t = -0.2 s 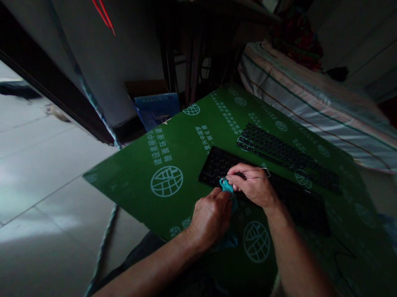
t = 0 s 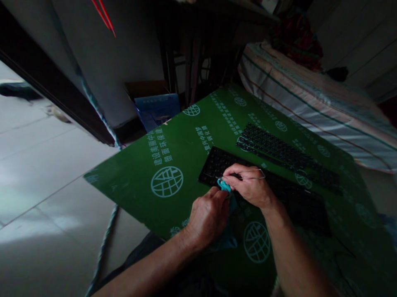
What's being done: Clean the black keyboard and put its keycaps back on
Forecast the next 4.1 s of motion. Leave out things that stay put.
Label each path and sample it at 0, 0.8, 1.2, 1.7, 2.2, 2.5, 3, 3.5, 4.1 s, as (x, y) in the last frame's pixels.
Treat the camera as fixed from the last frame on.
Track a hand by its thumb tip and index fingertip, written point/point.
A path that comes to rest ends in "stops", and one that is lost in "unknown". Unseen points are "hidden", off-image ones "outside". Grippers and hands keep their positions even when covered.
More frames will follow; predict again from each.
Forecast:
wire keycap puller with black handle: (243, 178) (243, 179) (239, 176) (239, 176) (237, 173) (239, 175) (235, 173) (236, 172) (233, 173)
right hand: (224, 178)/(224, 181) (226, 178)/(224, 181) (220, 178)/(220, 183) (222, 177)/(222, 181) (220, 174)/(220, 178) (221, 176)/(221, 180) (220, 172)/(219, 174) (220, 171)/(220, 173) (216, 173)/(216, 177)

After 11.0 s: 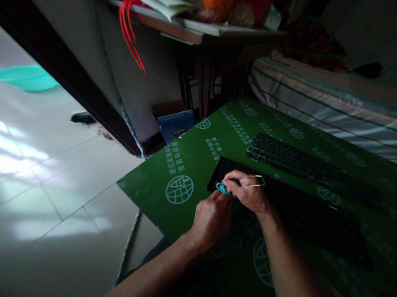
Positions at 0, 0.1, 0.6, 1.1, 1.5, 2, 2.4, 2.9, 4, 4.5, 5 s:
teal cleaning cloth: (225, 192) (224, 193) (223, 195) (222, 195) (216, 192) (215, 190) (216, 187) (217, 190) stops
left hand: (227, 202)/(229, 209) (226, 204)/(228, 211) (226, 204)/(229, 211) (223, 204)/(227, 214) (218, 202)/(222, 208) (217, 199)/(221, 207) (220, 196)/(223, 204) (218, 198)/(220, 206) (218, 199)/(221, 206) (218, 200)/(222, 208) (218, 201)/(221, 210)
right hand: (225, 181)/(224, 185) (224, 182)/(223, 185) (223, 183)/(223, 188) (222, 183)/(222, 188) (217, 183)/(216, 186) (217, 180)/(216, 183) stops

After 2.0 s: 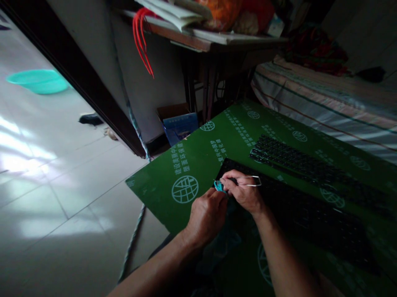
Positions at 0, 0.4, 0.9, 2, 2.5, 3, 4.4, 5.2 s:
left hand: (222, 198)/(226, 206) (224, 195)/(228, 203) (223, 197)/(225, 205) (223, 198)/(225, 205) (223, 199)/(226, 207) (223, 200)/(226, 209) (227, 203)/(230, 209) (231, 204)/(234, 212)

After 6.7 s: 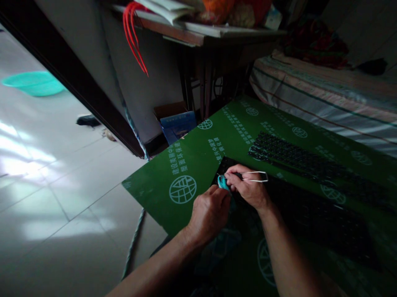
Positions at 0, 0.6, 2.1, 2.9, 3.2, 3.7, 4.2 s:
teal cleaning cloth: (224, 186) (221, 186) (223, 188) (220, 191) (220, 204) (217, 228) (211, 217)
wire keycap puller with black handle: (243, 178) (237, 179) (240, 174) (238, 173) (242, 183) (247, 207) (239, 186)
left hand: (226, 196)/(229, 203) (222, 196)/(227, 203) (221, 188)/(225, 194) (215, 186)/(222, 188) (215, 195)/(217, 185) (211, 212)/(216, 216) (203, 192)/(210, 190)
right hand: (226, 174)/(225, 178) (223, 175)/(222, 179) (225, 167)/(224, 170) (224, 165)/(223, 169) (228, 174)/(226, 176) (231, 196)/(230, 193) (223, 180)/(222, 179)

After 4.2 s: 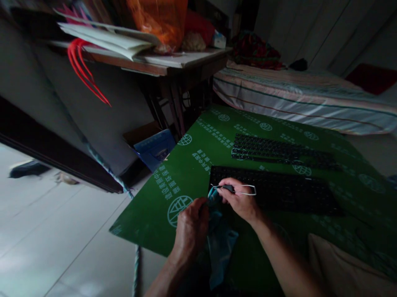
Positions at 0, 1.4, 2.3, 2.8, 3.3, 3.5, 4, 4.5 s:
teal cleaning cloth: (218, 229) (221, 226) (222, 226) (221, 221) (221, 220) (221, 220) (220, 220) (216, 220)
wire keycap puller with black handle: (234, 191) (238, 186) (240, 188) (237, 183) (238, 181) (236, 180) (236, 181) (229, 182)
left hand: (204, 208)/(210, 204) (211, 202)/(215, 200) (214, 205)/(219, 202) (212, 197)/(217, 195) (212, 197)/(219, 197) (213, 194)/(218, 193) (212, 194)/(218, 195) (207, 197)/(211, 198)
right hand: (219, 190)/(218, 189) (225, 186)/(223, 186) (227, 187)/(225, 188) (225, 181)/(223, 183) (225, 179)/(223, 182) (224, 177)/(222, 180) (224, 177)/(222, 180) (218, 179)/(216, 182)

